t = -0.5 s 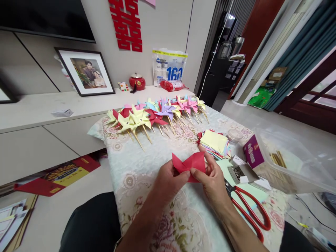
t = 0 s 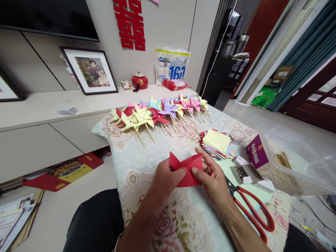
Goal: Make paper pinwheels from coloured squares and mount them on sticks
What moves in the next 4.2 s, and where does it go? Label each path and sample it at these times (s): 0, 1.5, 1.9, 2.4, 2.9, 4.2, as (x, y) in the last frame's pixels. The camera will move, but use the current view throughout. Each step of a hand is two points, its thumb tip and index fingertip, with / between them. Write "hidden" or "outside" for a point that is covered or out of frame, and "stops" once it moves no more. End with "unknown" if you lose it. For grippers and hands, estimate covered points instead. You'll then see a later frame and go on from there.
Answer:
red paper square: (187, 170) (178, 169) (181, 171) (180, 172) (181, 173) (185, 186)
left hand: (189, 169)/(189, 164) (181, 169)/(177, 169) (183, 174)/(180, 173) (183, 176)/(181, 174) (184, 177)/(183, 176) (183, 191)/(182, 190)
right hand: (193, 167)/(196, 148) (186, 179)/(185, 185) (185, 178)/(189, 185) (188, 180)/(189, 185) (186, 180)/(189, 186) (191, 189)/(182, 157)

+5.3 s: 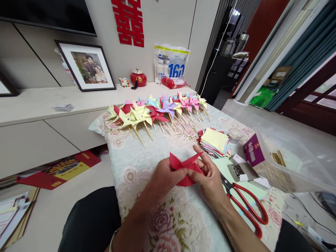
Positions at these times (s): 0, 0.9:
red paper square: (185, 169) (172, 168)
right hand: (188, 170)/(194, 146) (184, 172)/(187, 150)

